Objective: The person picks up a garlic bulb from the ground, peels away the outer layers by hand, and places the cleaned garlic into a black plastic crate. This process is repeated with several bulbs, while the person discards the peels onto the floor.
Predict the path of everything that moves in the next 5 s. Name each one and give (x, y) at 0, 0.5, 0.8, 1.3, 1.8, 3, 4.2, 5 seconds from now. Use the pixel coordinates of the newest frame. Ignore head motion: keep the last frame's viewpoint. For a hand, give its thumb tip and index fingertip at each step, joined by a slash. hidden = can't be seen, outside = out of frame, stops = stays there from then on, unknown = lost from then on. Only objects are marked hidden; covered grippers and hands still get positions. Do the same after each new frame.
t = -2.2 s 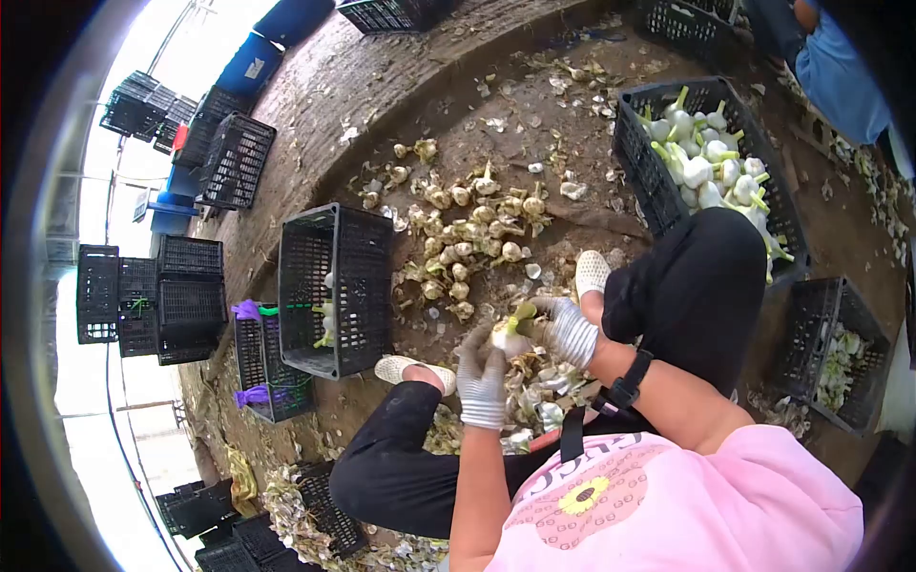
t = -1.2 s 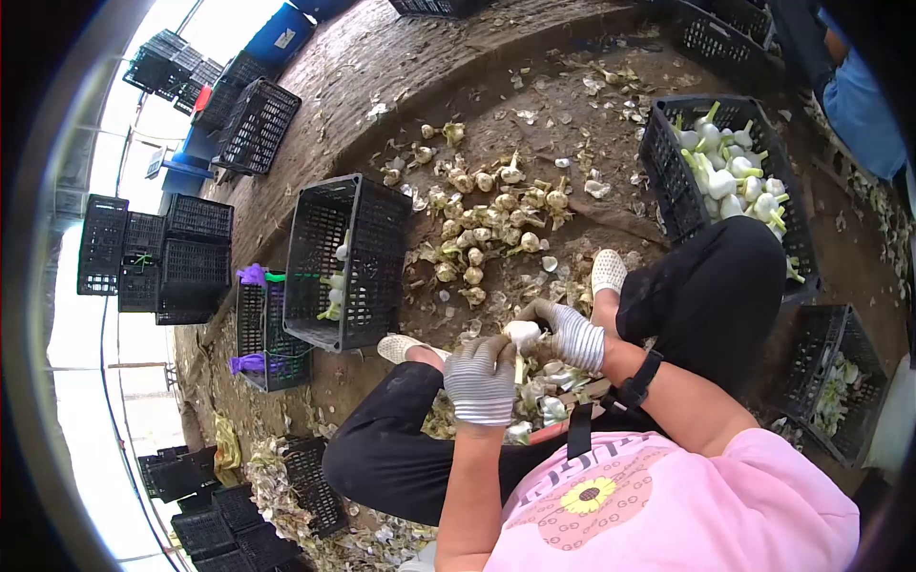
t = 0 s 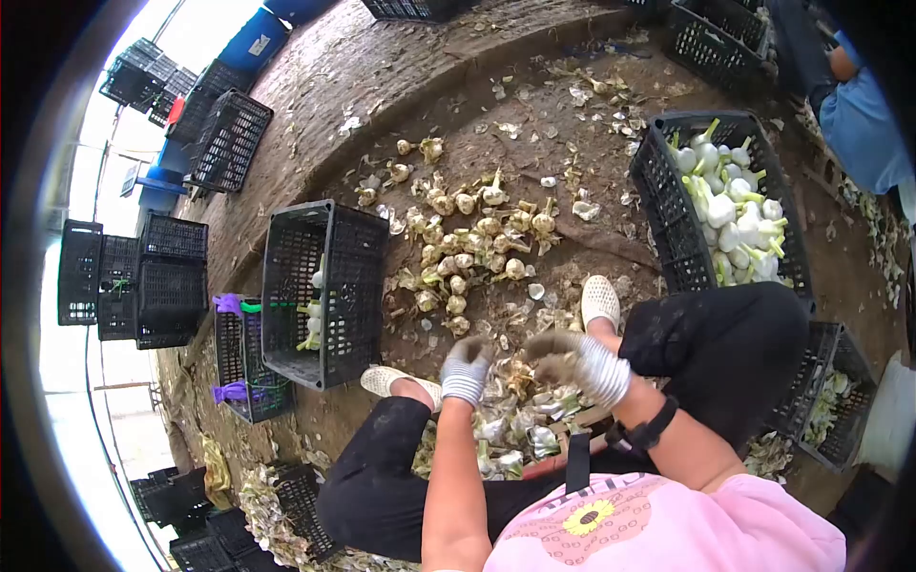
garlic bulb: hidden hidden (480, 286) (514, 363) (496, 369) (511, 361) (528, 336) (643, 267)
left hand: (492, 347)/(480, 342) (492, 226)/(485, 210) (481, 255)/(472, 248) (526, 389)/(497, 358) (502, 394)/(487, 376) (499, 411)/(491, 402) (391, 432)/(408, 413) (530, 342)/(534, 342)
right hand: (545, 362)/(531, 339) (530, 331)/(524, 324) (526, 331)/(527, 314) (525, 354)/(517, 346) (520, 396)/(518, 384) (514, 410)/(509, 377) (536, 391)/(514, 385) (652, 337)/(615, 303)

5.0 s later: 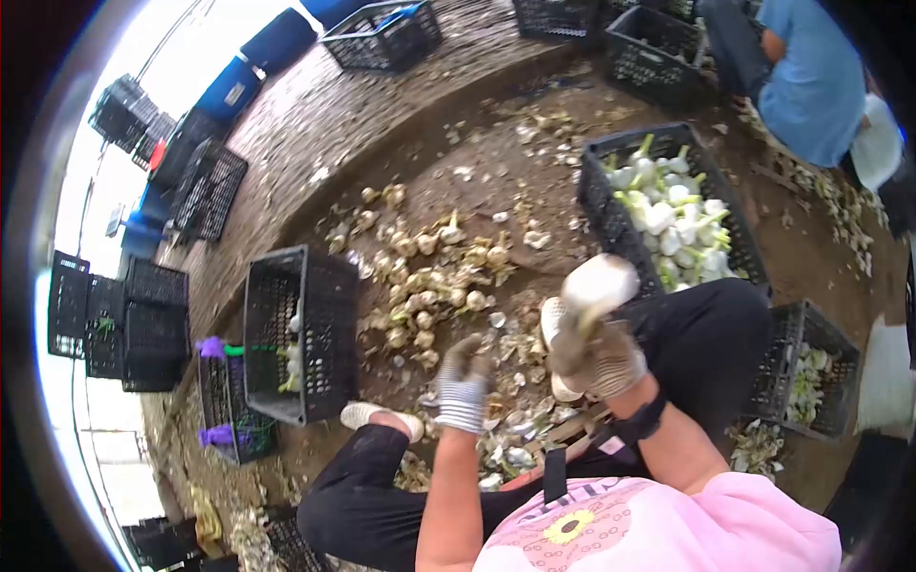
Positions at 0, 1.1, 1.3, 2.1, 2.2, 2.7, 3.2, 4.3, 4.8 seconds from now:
garlic bulb: (598, 286) (723, 236) stops
garlic bulb: hidden (438, 309) (488, 371) (486, 403) (486, 403) (459, 413) (428, 432) (492, 406) (489, 413)
left hand: (482, 353)/(486, 355) (438, 313)/(430, 311) (485, 362)/(473, 353) (494, 415)/(473, 383) (492, 415)/(474, 382) (429, 402)/(451, 388) (391, 423)/(426, 404) (476, 421)/(467, 414) (427, 416)/(428, 415)
right hand: (579, 326)/(545, 304) (482, 358)/(483, 340) (493, 371)/(489, 356) (488, 379)/(481, 379) (488, 380)/(482, 381) (490, 380)/(480, 382) (501, 383)/(491, 369) (489, 427)/(483, 397) (507, 429)/(472, 400)

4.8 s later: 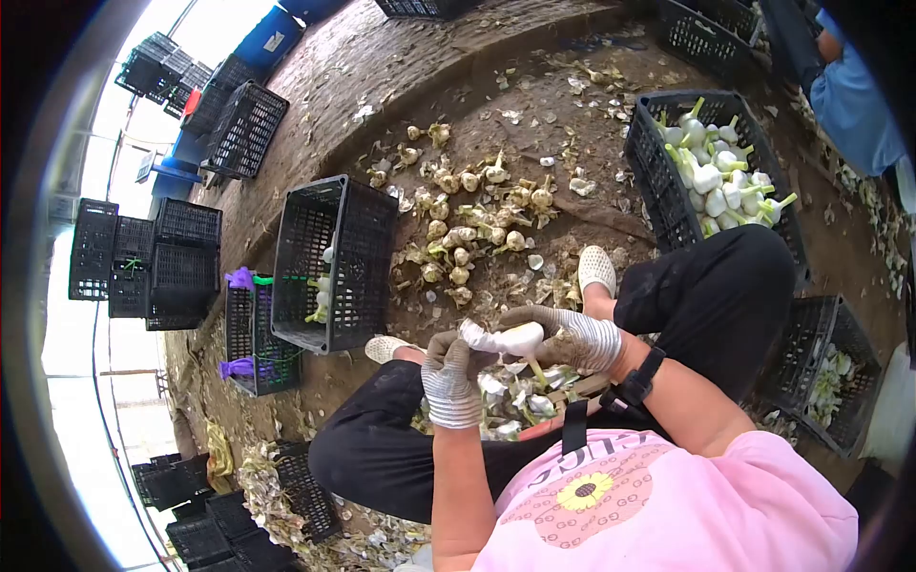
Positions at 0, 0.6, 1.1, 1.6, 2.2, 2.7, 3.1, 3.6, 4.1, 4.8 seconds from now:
garlic bulb: (522, 339) (664, 177) hidden hidden hidden hidden hidden hidden hidden hidden
garlic bulb: (515, 240) (515, 240) (514, 239) (500, 293) (520, 333) (501, 351) (506, 341) (508, 350) (523, 333) (530, 325)
left hand: (457, 337)/(458, 337) (516, 346)/(501, 330) (525, 235)/(501, 240) (493, 289)/(488, 274) (536, 347)/(505, 318) (482, 335)/(503, 329) (525, 351)/(505, 321) (516, 363)/(498, 326) (509, 344)/(504, 334) (470, 342)/(470, 337)
right hand: (541, 354)/(506, 325) (640, 211)/(586, 203) (525, 275)/(517, 279) (538, 280)/(530, 284) (527, 311)/(521, 306) (524, 344)/(517, 329) (527, 323)/(525, 312) (526, 358)/(508, 331) (517, 357)/(516, 317) (534, 336)/(511, 313)

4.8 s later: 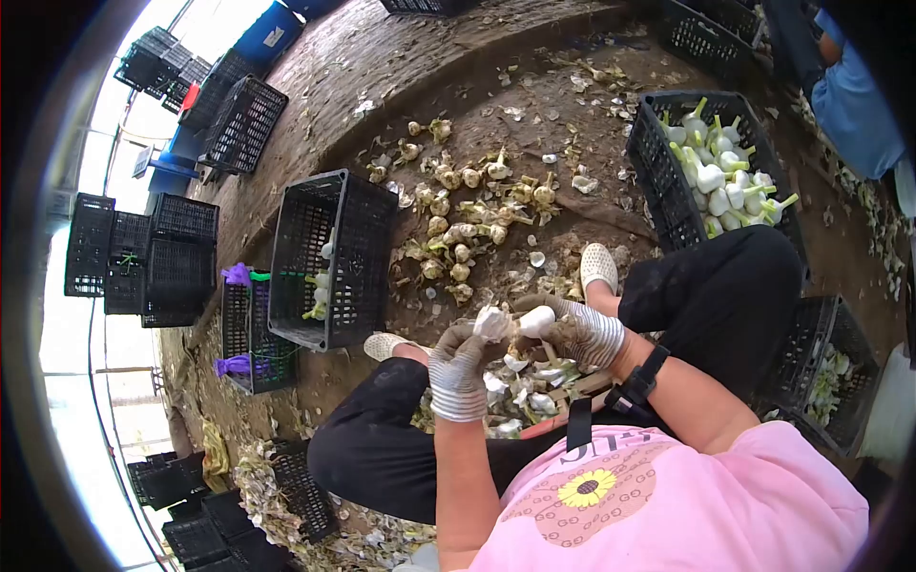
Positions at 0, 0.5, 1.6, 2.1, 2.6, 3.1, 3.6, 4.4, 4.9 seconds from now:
garlic bulb: (537, 322) (498, 331) hidden hidden hidden hidden hidden hidden hidden
garlic bulb: hidden hidden (451, 213) (516, 254) (526, 316) (519, 322) (524, 324) (513, 325) (509, 326)
left hand: (477, 339)/(476, 333) (403, 332)/(409, 332) (471, 217)/(459, 209) (521, 259)/(508, 233) (535, 327)/(512, 298) (534, 331)/(510, 308) (527, 336)/(515, 303) (526, 331)/(503, 308) (489, 319)/(505, 307)
right hand: (543, 333)/(518, 309) (536, 333)/(512, 324) (536, 280)/(529, 279) (552, 269)/(548, 259) (537, 291)/(530, 288) (541, 304)/(531, 297) (540, 306)/(527, 302) (537, 308)/(526, 307) (531, 324)/(525, 310)

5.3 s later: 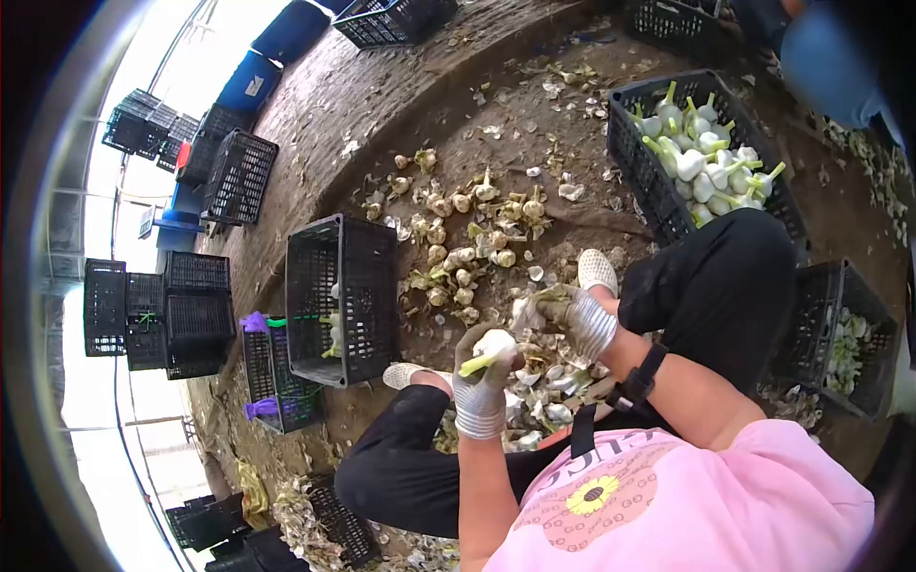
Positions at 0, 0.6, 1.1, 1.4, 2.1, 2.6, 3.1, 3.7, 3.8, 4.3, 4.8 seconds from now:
garlic bulb: (495, 349) (505, 353) (524, 334) (529, 339) (528, 361) (519, 349) (523, 360) (518, 346) (522, 347) (522, 351) (515, 359)
left hand: (509, 355)/(484, 328) (524, 365)/(494, 337) (546, 386)/(514, 340) (533, 399)/(524, 356) (507, 357)/(504, 355) (496, 372)/(483, 357) (495, 359)/(496, 355) (500, 366)/(485, 352) (506, 364)/(495, 349) (474, 357)/(472, 350) (534, 365)/(495, 341)
right hand: (535, 316)/(526, 308) (527, 359)/(511, 332) (539, 344)/(524, 314) (536, 356)/(523, 325) (529, 385)/(524, 348) (525, 372)/(521, 336) (524, 384)/(520, 345) (528, 363)/(519, 326) (530, 367)/(521, 330) (538, 363)/(519, 331) (528, 340)/(507, 326)

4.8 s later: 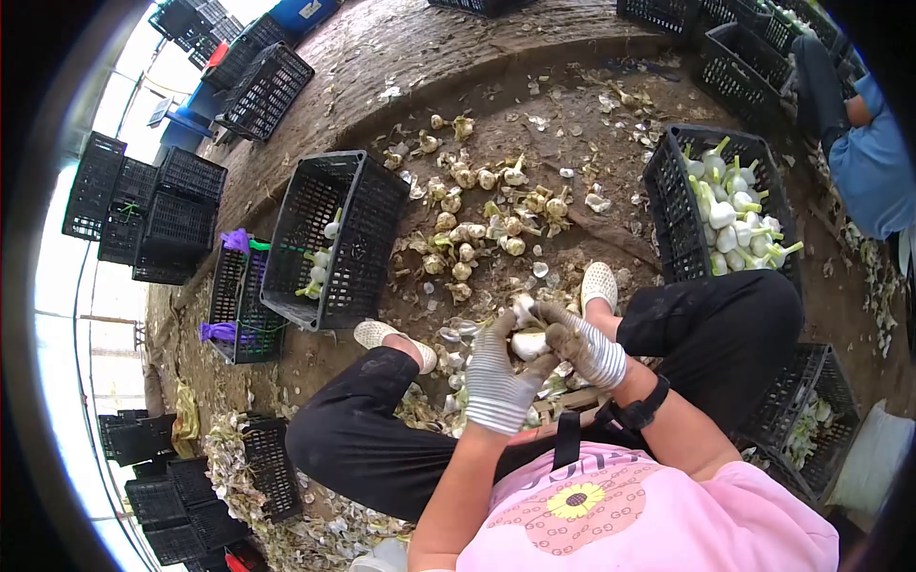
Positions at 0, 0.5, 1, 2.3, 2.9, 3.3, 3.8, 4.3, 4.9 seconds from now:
garlic bulb: (530, 345) (500, 331) (528, 337) (506, 367) (523, 345) (529, 340) (542, 336) (545, 327) (555, 314)
left hand: (545, 355)/(512, 321) (524, 345)/(482, 308) (532, 354)/(505, 314) (472, 349)/(479, 354) (514, 355)/(503, 338) (451, 329)/(463, 331) (540, 307)/(527, 315) (505, 320)/(497, 307) (497, 319)/(497, 315)
right hand: (556, 327)/(528, 309) (541, 342)/(532, 325) (546, 334)/(521, 320) (524, 317)/(490, 358) (520, 338)/(509, 334) (558, 304)/(508, 331) (537, 316)/(516, 316) (564, 298)/(531, 324) (573, 289)/(537, 312)

